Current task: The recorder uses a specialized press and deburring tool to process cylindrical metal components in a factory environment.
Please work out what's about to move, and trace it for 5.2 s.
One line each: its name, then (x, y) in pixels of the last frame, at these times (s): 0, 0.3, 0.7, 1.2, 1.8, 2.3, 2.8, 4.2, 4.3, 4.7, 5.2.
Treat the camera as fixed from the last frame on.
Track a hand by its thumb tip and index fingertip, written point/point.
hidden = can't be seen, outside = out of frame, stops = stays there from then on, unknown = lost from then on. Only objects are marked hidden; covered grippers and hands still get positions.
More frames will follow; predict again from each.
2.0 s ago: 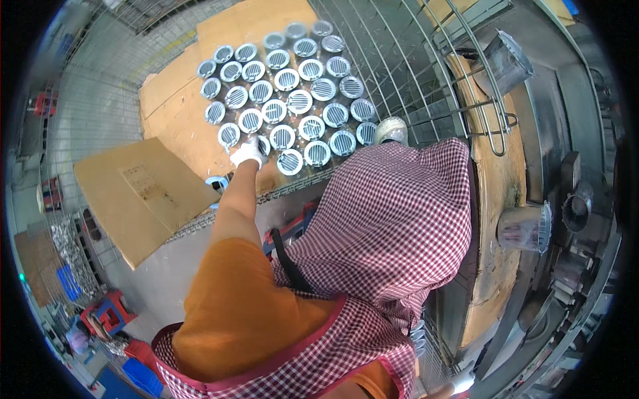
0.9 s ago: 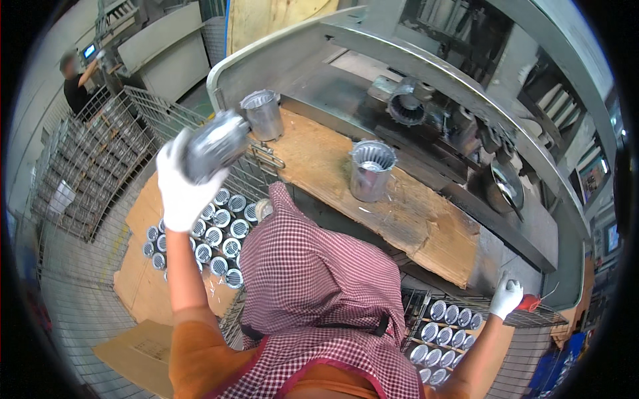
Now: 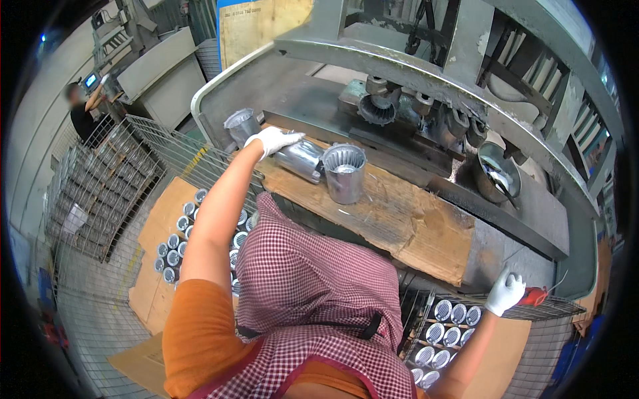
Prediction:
ribbed cylindrical metal housing: (301, 159) (283, 148) (280, 145) (276, 140) stops
ribbed cylindrical metal housing: (344, 174) (344, 174) (344, 174) (344, 174) (344, 174) (344, 174) (344, 174) (342, 175) (333, 164) (339, 87) (338, 94)
ribbed cylindrical metal housing: (378, 104) (378, 104) (378, 104) (378, 104) (378, 104) (378, 104) (357, 90) (423, 117) stops
ribbed cylindrical metal housing: (437, 125) (437, 125) (437, 125) (437, 125) (437, 125) (452, 124) (412, 198) (408, 207) stops
left hand: (303, 138)/(285, 140) (295, 123)/(281, 125) (346, 103)/(327, 106) (387, 250)/(390, 232) (389, 241)/(389, 224) (402, 199)/(400, 189) (379, 109)/(360, 105) (346, 163)/(342, 161) (323, 140)/(328, 141) (350, 84)/(344, 82) (363, 112)/(346, 105)
right hand: (509, 268)/(505, 285) (510, 268)/(505, 284) (511, 270)/(508, 282) (515, 268)/(518, 267) (507, 258)/(520, 251) (449, 116)/(457, 117) (403, 200)/(412, 201) (427, 143)/(435, 146) (456, 169)/(462, 170) (519, 268)/(518, 269) (521, 269)/(517, 269)

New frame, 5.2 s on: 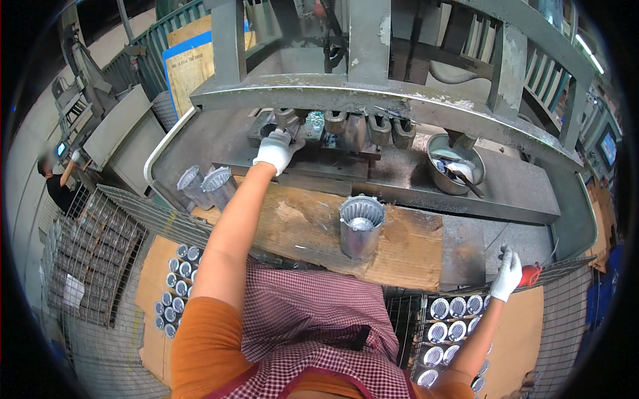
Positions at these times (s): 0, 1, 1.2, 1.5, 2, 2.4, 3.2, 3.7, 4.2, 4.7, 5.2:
ribbed cylindrical metal housing: (360, 226) (408, 240) (410, 240) (405, 243) (401, 245) (398, 249) (356, 222) stops
red air blow gun: (529, 274) (445, 290) (436, 282) (435, 283) (424, 286) (411, 291) (530, 273) (525, 276) stops
small dark-handled brush: (464, 181) (464, 181) (464, 181) (464, 181) (464, 181) (464, 181) (464, 181) (469, 177) (416, 153) (423, 122) (458, 163)
left hand: (303, 141)/(286, 137) (412, 258)/(430, 231) (412, 260)/(428, 238) (410, 261)/(418, 242) (395, 263)/(406, 243) (389, 266)/(401, 245) (349, 236)/(342, 200) (338, 218)/(329, 183) (338, 223)/(339, 192) (341, 226)/(340, 187) (353, 240)/(345, 200)
right hand: (508, 250)/(504, 250) (426, 290)/(435, 279) (421, 287)/(428, 279) (414, 290)/(422, 279) (407, 291)/(417, 287) (395, 297)/(405, 290) (522, 264)/(542, 268) (470, 184)/(480, 181) (427, 168)/(430, 160) (416, 122)/(423, 121) (474, 160)/(477, 160)

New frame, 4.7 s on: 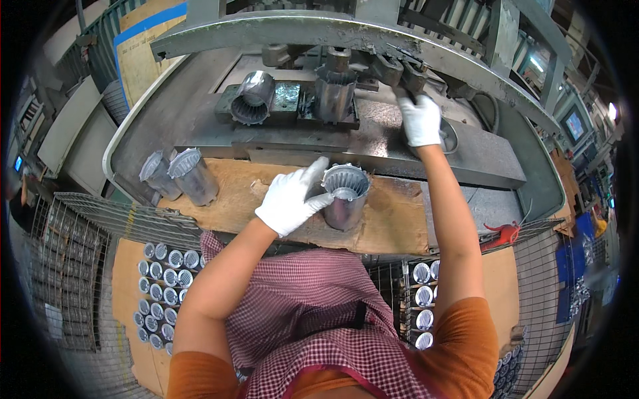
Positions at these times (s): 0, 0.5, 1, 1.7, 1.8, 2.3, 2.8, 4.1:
ribbed cylindrical metal housing: (344, 196) (343, 197) (355, 211) (405, 278) (420, 295) (454, 371) outside hidden
small dark-handled brush: (402, 93) (434, 131) (437, 143) stops
left hand: (327, 200)/(321, 160) (341, 213)/(327, 172) (332, 226)/(329, 219) (336, 261)/(339, 200) (335, 255)/(337, 202) (299, 187)/(308, 168) (303, 186)/(312, 169) (325, 211)/(326, 200)
right hand: (396, 92)/(400, 92) (450, 129)/(450, 129) (434, 187)/(444, 173) (436, 278)/(414, 260) (443, 302)/(432, 283) (455, 373)/(460, 376) outside (495, 288)/(507, 282)

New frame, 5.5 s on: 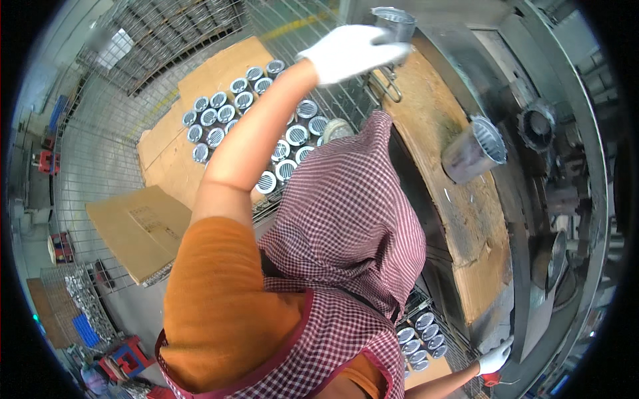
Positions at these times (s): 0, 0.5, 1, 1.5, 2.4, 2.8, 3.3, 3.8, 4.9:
ribbed cylindrical metal housing: hidden (266, 187) (250, 190) (242, 115) (426, 93) (422, 74) (415, 66) stops
left hand: (398, 57)/(378, 53) (276, 188)/(257, 171) (255, 194)/(258, 172) (246, 135)/(223, 105) (452, 84)/(433, 62) (452, 68)/(430, 57) (522, 233)/(519, 220) (467, 251)/(477, 237) (447, 249)/(458, 233)
right hand: (513, 335)/(509, 340) (517, 339)/(511, 347) (517, 339)/(509, 346) (512, 336)/(503, 341) (509, 332)/(500, 338) (509, 332)/(500, 337) (515, 329)/(513, 332) (516, 335)/(510, 337) (505, 338)/(495, 342)

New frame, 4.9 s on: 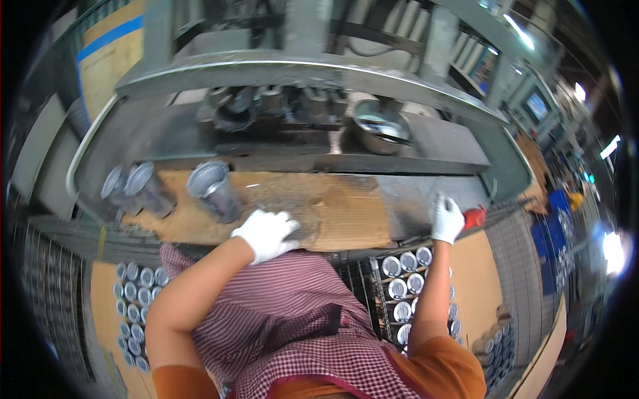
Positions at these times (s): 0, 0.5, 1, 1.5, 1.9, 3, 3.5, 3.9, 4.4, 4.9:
ribbed cylindrical metal housing: (235, 111) (235, 111) (235, 111) (235, 111) (235, 111) (235, 111) (235, 111) (235, 111) (193, 110) (273, 100)
ribbed cylindrical metal housing: (316, 108) (316, 108) (316, 108) (316, 108) (316, 108) (316, 108) (280, 96) (291, 161) (288, 198) (288, 197)
left hand: (296, 246)/(293, 226) (289, 245)/(284, 226) (291, 234)/(285, 214) (287, 241)/(278, 222) (288, 238)/(282, 216) (291, 238)/(285, 219) (300, 226)/(295, 208) (237, 143)/(228, 140) (214, 108)/(204, 116) (278, 108)/(271, 100)
right hand: (440, 193)/(442, 203) (434, 192)/(435, 207) (432, 191)/(433, 206) (432, 192)/(434, 207) (431, 191)/(433, 206) (410, 173)/(416, 168) (278, 93)/(288, 85) (286, 149)/(292, 149) (299, 191)/(306, 171) (270, 138)/(291, 137)

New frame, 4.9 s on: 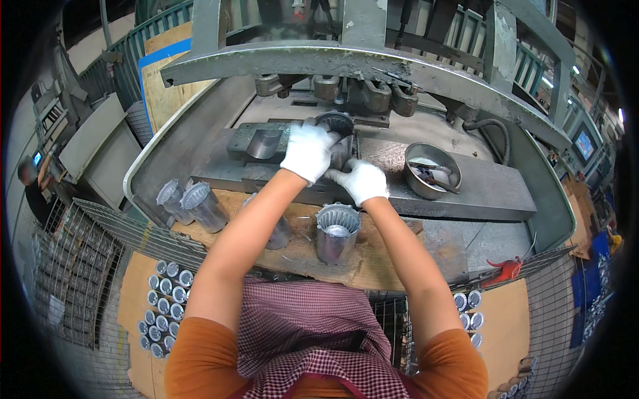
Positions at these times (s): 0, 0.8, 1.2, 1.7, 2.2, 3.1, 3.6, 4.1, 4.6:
ribbed cylindrical metal housing: (275, 229) (267, 220) (246, 158) (268, 132) (265, 132) (263, 143) stops
ribbed cylindrical metal housing: (336, 233) (336, 233) (336, 233) (336, 233) (336, 233) (386, 244) (378, 250) (371, 243) (368, 248)
red air blow gun: (507, 269) (507, 269) (507, 269) (507, 269) (507, 269) (440, 284) (400, 286) (403, 280) (389, 287)
left hand: (339, 147)/(332, 138) (285, 209)/(272, 212) (242, 156)/(249, 150) (286, 149)/(269, 148) (289, 155)/(269, 150) (388, 260)/(400, 231) (383, 269)/(389, 249) (368, 265)/(373, 241) (364, 271)/(365, 249)
right hand: (329, 175)/(350, 175) (345, 167)/(358, 171) (475, 240)/(478, 241) (477, 245)/(480, 252) (479, 245)/(481, 251) (425, 290)/(430, 289) (387, 292)/(394, 288) (388, 290)/(394, 287) (376, 296)/(387, 295)

